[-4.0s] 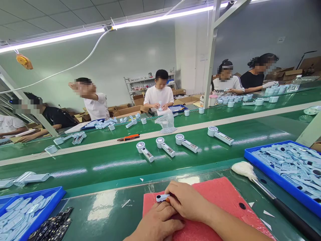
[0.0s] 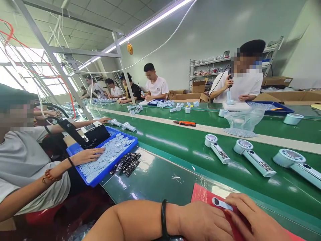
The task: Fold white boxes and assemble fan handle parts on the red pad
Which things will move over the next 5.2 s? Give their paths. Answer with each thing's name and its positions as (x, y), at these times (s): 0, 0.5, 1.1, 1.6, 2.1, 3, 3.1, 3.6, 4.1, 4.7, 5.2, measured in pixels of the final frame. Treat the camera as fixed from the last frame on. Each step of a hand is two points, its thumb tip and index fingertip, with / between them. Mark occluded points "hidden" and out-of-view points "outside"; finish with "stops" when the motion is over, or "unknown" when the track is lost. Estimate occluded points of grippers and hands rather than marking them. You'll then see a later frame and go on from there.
right hand: (228, 210)/(221, 206) (227, 212)/(222, 211) (227, 208)/(220, 211) (228, 209)/(221, 212) stops

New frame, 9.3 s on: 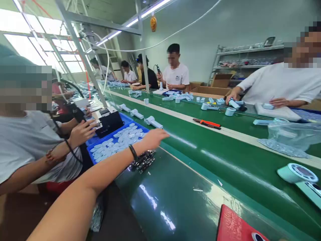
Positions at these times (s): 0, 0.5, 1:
small light-blue cover plate with black dot: hidden (255, 238) (310, 231)
light-blue fan body with open handle: (153, 123) (191, 159) outside

